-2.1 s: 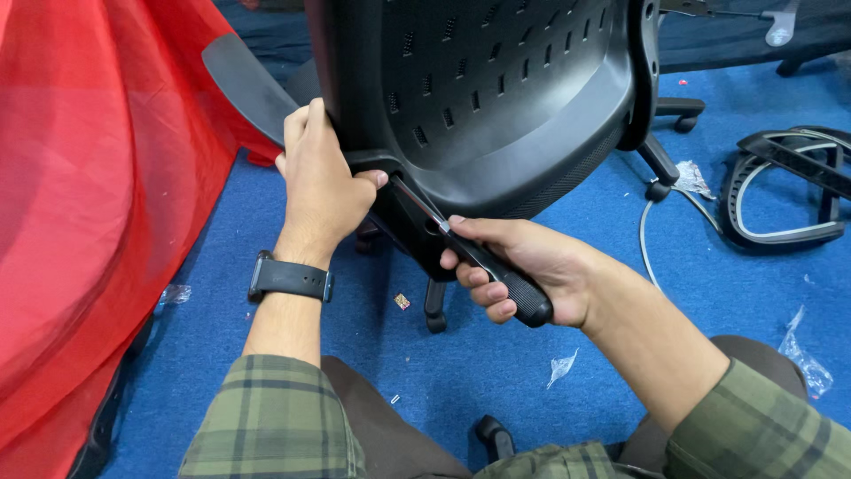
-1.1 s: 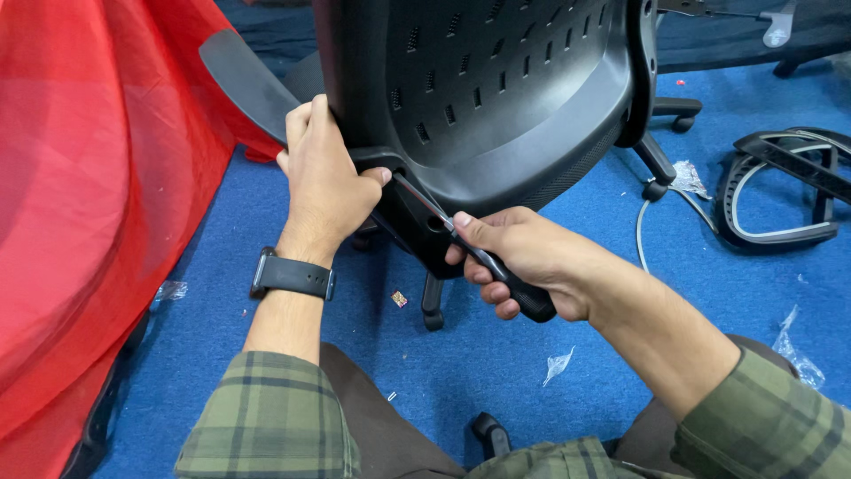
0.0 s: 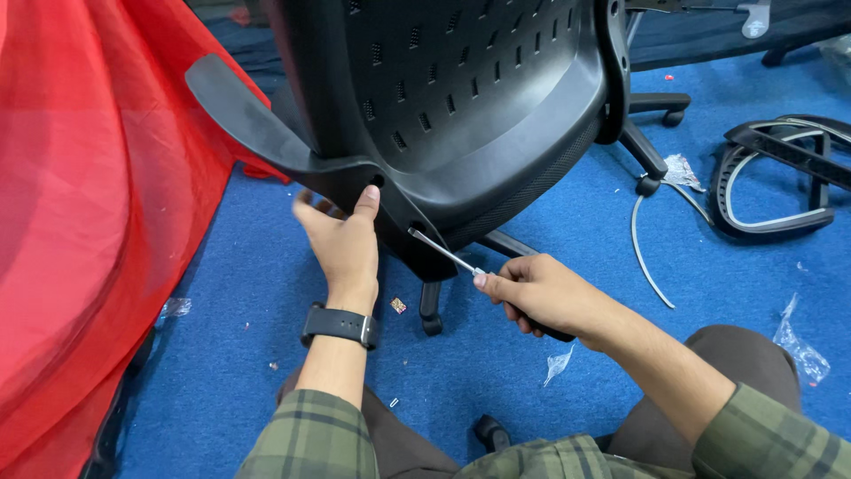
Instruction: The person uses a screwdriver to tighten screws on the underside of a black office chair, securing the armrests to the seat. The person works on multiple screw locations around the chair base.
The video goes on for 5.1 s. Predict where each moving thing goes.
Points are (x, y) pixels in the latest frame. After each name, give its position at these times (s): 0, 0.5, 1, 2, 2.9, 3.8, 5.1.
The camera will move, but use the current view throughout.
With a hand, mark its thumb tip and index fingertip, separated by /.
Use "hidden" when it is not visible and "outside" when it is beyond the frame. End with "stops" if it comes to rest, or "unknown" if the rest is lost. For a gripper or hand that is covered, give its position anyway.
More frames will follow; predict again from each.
black-handled screwdriver: (484, 278) (484, 282) (483, 284) (478, 286) (477, 284) (472, 292) (478, 277)
left hand: (375, 192)/(320, 185) (370, 192)/(367, 191) (364, 192)/(363, 196) (363, 191)/(363, 192) (360, 194)/(362, 191) (361, 194)/(366, 193) (381, 208)/(379, 212)
right hand: (478, 280)/(504, 310) (476, 283)/(501, 320) (480, 302)/(503, 316) (479, 299)/(499, 302) (481, 299)/(501, 303) (468, 314)/(485, 321) (475, 293)/(500, 293)

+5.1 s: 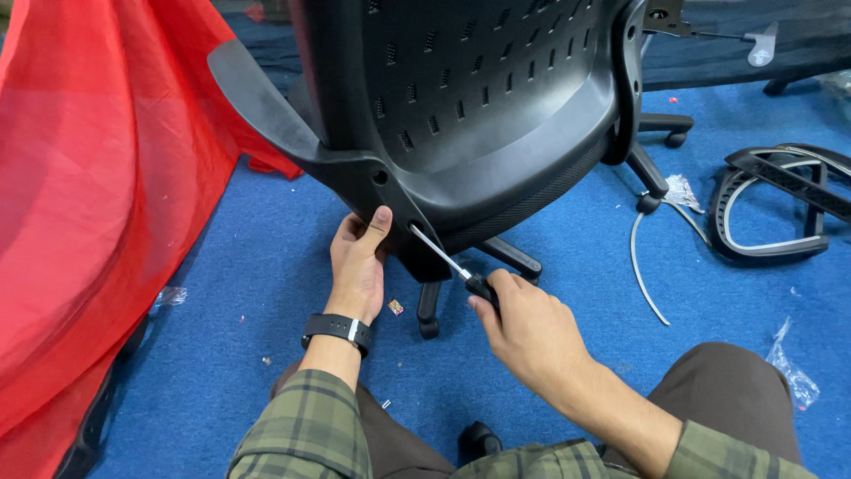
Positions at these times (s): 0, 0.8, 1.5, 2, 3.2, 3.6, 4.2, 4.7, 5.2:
black-handled screwdriver: (475, 282) (465, 291) (467, 285) (471, 277) (482, 292) (465, 301) (457, 294) (457, 303) (465, 299)
left hand: (384, 209)/(382, 213) (388, 208)/(385, 207) (386, 206)/(383, 208) (384, 197)/(382, 199) (385, 197)/(385, 196) (384, 197)/(385, 197) stops
right hand: (471, 297)/(496, 299) (459, 301)/(478, 312) (458, 306)/(475, 301) (469, 291)/(486, 301) (478, 304)/(485, 325) (466, 295)/(450, 316) (447, 288)/(453, 326) (440, 303)/(456, 309) (467, 269)/(452, 305)

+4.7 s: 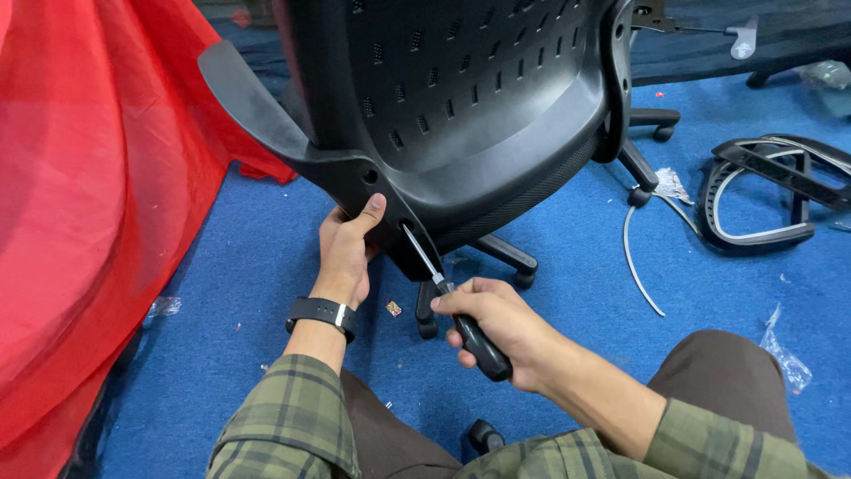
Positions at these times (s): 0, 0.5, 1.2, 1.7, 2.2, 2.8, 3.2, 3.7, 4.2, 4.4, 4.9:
black-handled screwdriver: (452, 298) (460, 293) (465, 289) (464, 287) (478, 268) (464, 223) (447, 233) (451, 252) (443, 248) stops
left hand: (378, 194)/(380, 195) (384, 200)/(382, 200) (390, 203)/(379, 199) (385, 203)/(379, 200) (382, 198)/(375, 194) (368, 196)/(347, 188) (346, 173)/(301, 107) (365, 175)/(341, 138) (361, 174)/(346, 142) (361, 172)/(344, 141) (356, 174)/(333, 138)
right hand: (435, 299)/(451, 304) (461, 263)/(447, 299) (455, 267)/(451, 296) (446, 296)/(470, 297) (467, 276)/(479, 293) (458, 245)/(453, 220) (446, 241)/(442, 217) (455, 266)/(461, 259) (445, 262)/(459, 253) (433, 257)/(452, 265) (432, 220)/(431, 257)

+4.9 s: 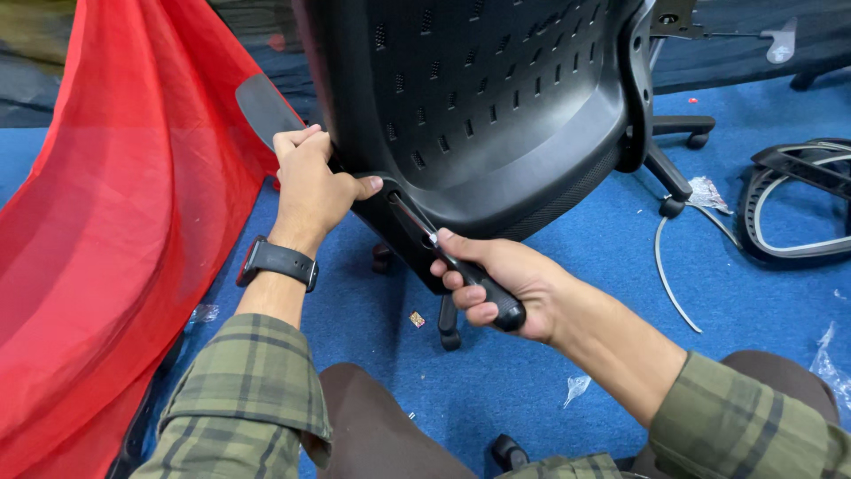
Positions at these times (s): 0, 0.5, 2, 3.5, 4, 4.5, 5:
right hand: (447, 231)/(448, 267) (428, 260)/(437, 287) (442, 257)/(454, 290) (443, 272)/(444, 290) (436, 270)/(430, 293) (434, 243)/(433, 289) (436, 252)/(443, 269)

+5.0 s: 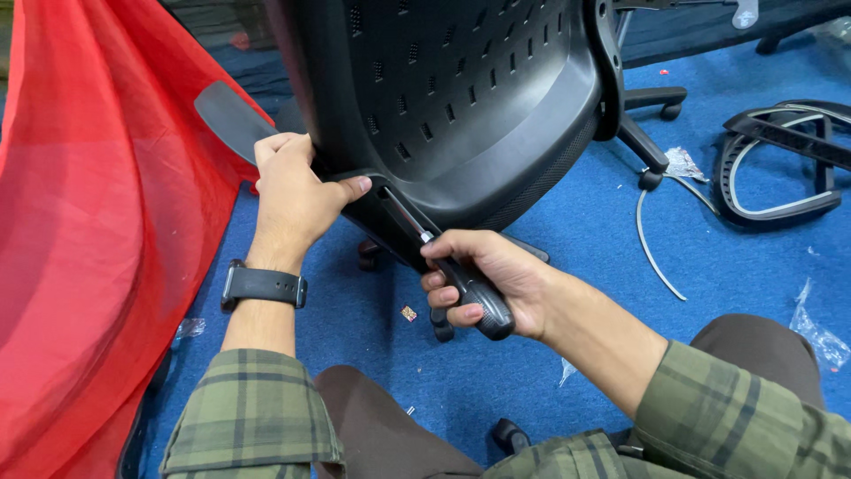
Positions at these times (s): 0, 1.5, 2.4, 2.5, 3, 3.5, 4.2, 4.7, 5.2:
black-handled screwdriver: (443, 259) (550, 255) (561, 231) (564, 226) (601, 198) (589, 247) (581, 241) (583, 241) (591, 238)
black office chair: (441, 117) (406, 107) (394, 85) (396, 85) (396, 71) (392, 72) (391, 74) (390, 59) (389, 58)
left hand: (363, 190)/(338, 152) (301, 196)/(231, 131) (534, 128)/(563, 103) (538, 126)/(568, 102) (564, 118)/(581, 88) (561, 147)/(551, 126) (616, 86)/(644, 45) (613, 84)/(602, 59) (617, 77)/(609, 55)
right hand: (428, 245)/(436, 262) (525, 253)/(535, 269) (549, 229)/(547, 231) (550, 228)/(548, 228) (590, 191)/(580, 206) (574, 246)/(568, 262) (566, 234)/(560, 254) (567, 234)/(560, 258) (571, 225)/(570, 258)

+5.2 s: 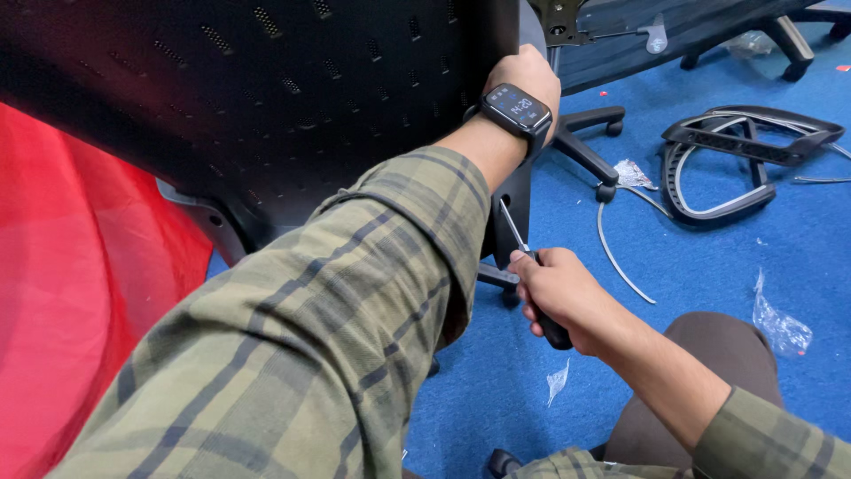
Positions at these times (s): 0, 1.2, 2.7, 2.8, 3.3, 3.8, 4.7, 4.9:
black-handled screwdriver: (532, 263) (519, 272) (521, 276) (522, 277) (521, 273) (517, 270) (507, 278) (506, 277)
black office chair: (323, 116) (321, 119) (319, 105) stops
left hand: (536, 109)/(527, 90) (530, 99)/(527, 85) (522, 100)/(524, 93) (521, 103)/(523, 96) (524, 103)/(523, 94) (525, 97)/(525, 93) (522, 102)/(521, 95) (518, 104)/(517, 95)
right hand: (511, 254)/(516, 285) (513, 254)/(505, 296) (516, 278)/(511, 302) (514, 279)/(510, 303) (511, 284)/(514, 291) (508, 264)/(500, 286) (498, 267)/(500, 293) (510, 258)/(495, 283)

